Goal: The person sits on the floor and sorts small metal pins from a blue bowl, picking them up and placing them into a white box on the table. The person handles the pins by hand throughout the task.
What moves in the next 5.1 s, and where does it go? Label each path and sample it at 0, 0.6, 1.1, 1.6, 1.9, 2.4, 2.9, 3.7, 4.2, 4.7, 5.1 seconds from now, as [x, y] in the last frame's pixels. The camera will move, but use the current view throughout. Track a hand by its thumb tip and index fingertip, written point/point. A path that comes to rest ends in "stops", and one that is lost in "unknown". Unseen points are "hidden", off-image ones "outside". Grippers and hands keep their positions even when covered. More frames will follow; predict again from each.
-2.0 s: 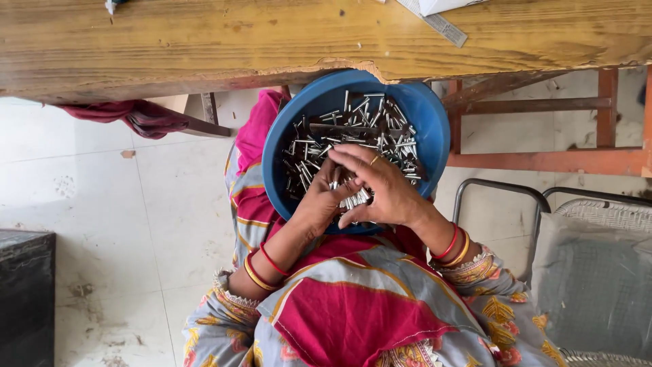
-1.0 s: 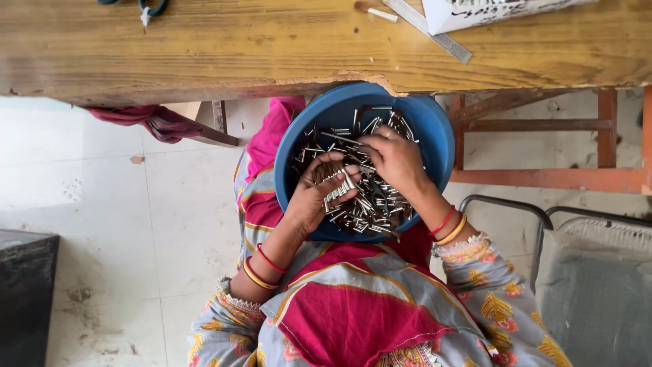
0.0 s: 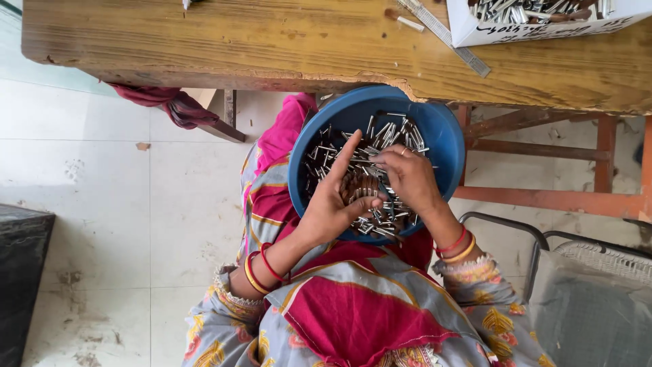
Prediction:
bunch of small metal-ferrule brushes: [362, 191] [349, 182] [353, 180] [358, 186] [357, 183] [360, 204] [354, 211] [356, 175] [362, 178] [364, 178] [352, 170]
small silver comb: [382, 163] [379, 181] [379, 173] [380, 159] [379, 151] [379, 154] [379, 154] [378, 158] [381, 154] [386, 155] [381, 171]
left hand: [372, 199]/[345, 131] [368, 196]/[342, 128] [372, 194]/[341, 127] [375, 199]/[346, 132] [373, 193]/[360, 150] [361, 187]/[366, 177] [365, 192]/[374, 171] [369, 187]/[341, 126] [374, 192]/[345, 126] [377, 189]/[346, 124] [374, 185]/[342, 120]
right hand: [390, 167]/[375, 160] [383, 170]/[379, 167] [384, 169]/[376, 165] [382, 163]/[377, 160] [380, 168]/[367, 157] [344, 226]/[346, 166] [347, 218]/[336, 182] [382, 163]/[373, 158] [385, 160]/[376, 155] [386, 158]/[381, 157] [385, 158]/[381, 155]

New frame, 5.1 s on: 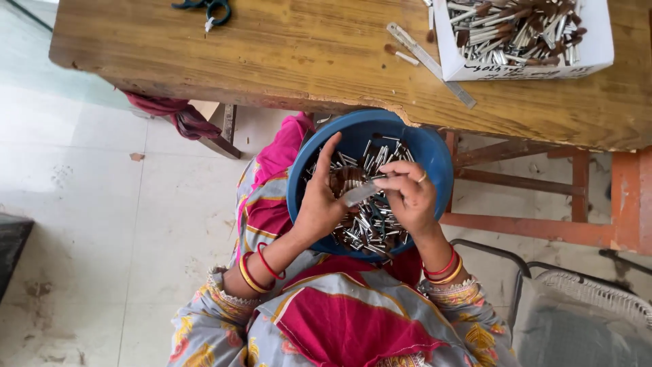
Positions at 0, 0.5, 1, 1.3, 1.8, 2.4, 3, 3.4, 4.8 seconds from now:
bunch of small metal-ferrule brushes: [349, 181] [361, 186] [358, 188] [361, 190] [354, 214] [353, 200] [339, 196] [350, 192] [354, 186]
small silver comb: [377, 185] [381, 171] [379, 169] [384, 166] [386, 166] [389, 166] [370, 166] [377, 171] [381, 166]
left hand: [370, 197]/[341, 135] [375, 203]/[350, 135] [371, 196]/[342, 134] [373, 202]/[355, 140] [353, 193]/[360, 181] [360, 196]/[362, 172] [345, 185]/[347, 168] [363, 199]/[340, 140] [369, 195]/[341, 133]
right hand: [380, 172]/[377, 169] [385, 171]/[382, 168] [383, 171]/[377, 169] [386, 169]/[380, 167] [345, 233]/[342, 184] [340, 232]/[354, 167] [382, 175]/[371, 164] [380, 176]/[374, 176] [384, 170]/[379, 170]

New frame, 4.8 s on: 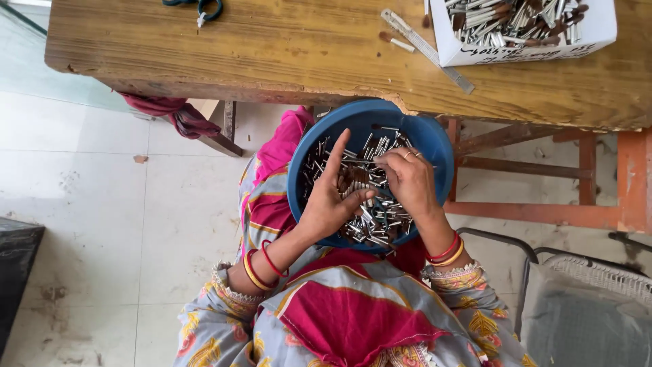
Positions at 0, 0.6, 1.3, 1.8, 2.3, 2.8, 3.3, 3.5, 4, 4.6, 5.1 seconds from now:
bunch of small metal-ferrule brushes: [354, 183] [357, 186] [346, 180] [368, 199] [345, 201] [334, 179] [368, 178] [442, 120] outside hidden hidden
small silver comb: [381, 163] [381, 164] [380, 181] [365, 166] [373, 163] [369, 184] [392, 179] [371, 186] [379, 170] [391, 148] [372, 149]
left hand: [369, 192]/[341, 130] [374, 197]/[347, 130] [365, 197]/[345, 136] [366, 190]/[372, 176] [346, 185]/[350, 163] [349, 188]/[335, 142] [387, 194]/[386, 145] [442, 123]/[464, 103] outside [329, 204]/[326, 154] [333, 188]/[331, 178]
right hand: [384, 166]/[379, 166] [389, 164]/[384, 162] [391, 170]/[387, 167] [359, 216]/[354, 181] [360, 176]/[357, 159] [377, 174]/[371, 169] [386, 174]/[380, 167] [363, 193]/[371, 180] [352, 205]/[356, 179] [385, 159]/[386, 129] [369, 158]/[371, 134]

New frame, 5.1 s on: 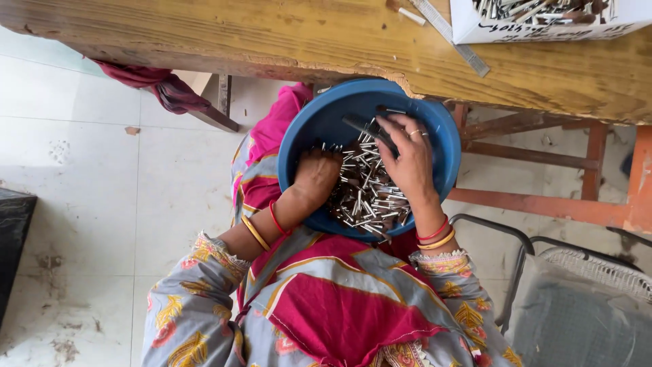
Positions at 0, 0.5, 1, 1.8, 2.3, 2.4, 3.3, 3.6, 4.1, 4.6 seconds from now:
small silver comb: [379, 137] [391, 142] hidden hidden [374, 148] stops
bunch of small metal-ferrule brushes: [326, 155] [352, 169] [355, 164] [358, 167] [356, 171] [359, 167] [357, 175] [347, 171] [358, 172] [339, 157]
left hand: [335, 174]/[334, 164] [363, 160]/[367, 150] [367, 170]/[358, 135] [370, 170]/[368, 147] [368, 177]/[368, 145] [365, 176]/[357, 128] [362, 182]/[348, 121] [353, 154]/[361, 142] [372, 181]/[368, 136] [350, 151]/[348, 139]
right hand: [376, 146]/[379, 121] [373, 150]/[374, 142] [344, 194]/[352, 135] [342, 199]/[353, 132] [343, 200]/[337, 150] [346, 194]/[343, 148] [348, 185]/[342, 154] [361, 179]/[355, 160] [355, 180]/[354, 149] [359, 171]/[364, 153]

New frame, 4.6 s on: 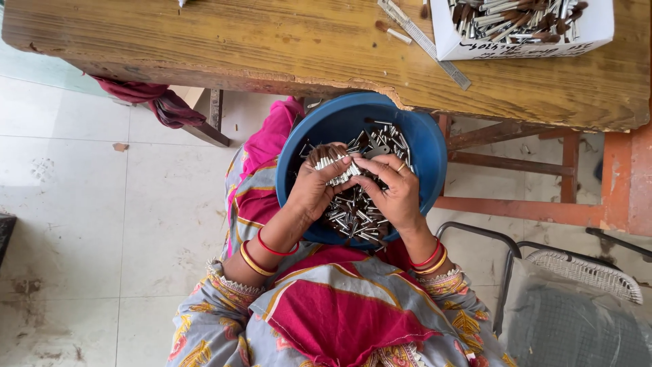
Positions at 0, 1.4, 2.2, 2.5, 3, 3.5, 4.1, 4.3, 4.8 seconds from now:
small silver comb: [367, 154] [367, 154] [367, 154] [367, 154] [369, 152] [375, 158] [374, 157] [374, 157] [384, 152]
bunch of small metal-ferrule brushes: [335, 165] [355, 189] [388, 157] [387, 158] [341, 193] [331, 176] [351, 204] [344, 202] [332, 173]
left hand: [345, 159]/[343, 148] [364, 186]/[369, 163] [354, 186]/[371, 162] [348, 184]/[361, 165] [356, 188]/[363, 170] [331, 157]/[340, 150] [358, 203]/[365, 178] [353, 195]/[360, 176] [340, 165]/[344, 143]
right hand: [354, 178]/[359, 160] [342, 212]/[340, 162] [403, 140]/[400, 153] [397, 144]/[399, 160] [377, 162]/[386, 148] [380, 166]/[380, 160] [338, 223]/[332, 179] [345, 199]/[344, 170] [384, 154]/[381, 145]

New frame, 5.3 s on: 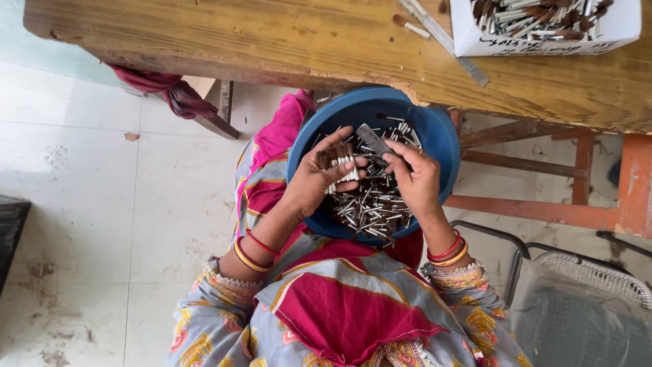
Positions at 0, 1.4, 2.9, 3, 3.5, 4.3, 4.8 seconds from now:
small silver comb: [387, 153] [390, 161] [364, 162] [364, 162] [377, 161] [390, 158] [382, 161]
bunch of small metal-ferrule brushes: [340, 165] [369, 184] [367, 190] [363, 193] [340, 186] [345, 171] [357, 179]
left hand: [351, 167]/[347, 130] [376, 197]/[359, 127] [367, 176]/[376, 172] [367, 177]/[372, 172] [350, 172]/[355, 157] [355, 177]/[340, 126] [366, 190]/[347, 123]
right hand: [386, 158]/[384, 143] [384, 162]/[378, 158] [364, 210]/[356, 165] [344, 221]/[356, 156] [365, 165]/[363, 151] [384, 168]/[383, 153] [380, 166]/[374, 161]

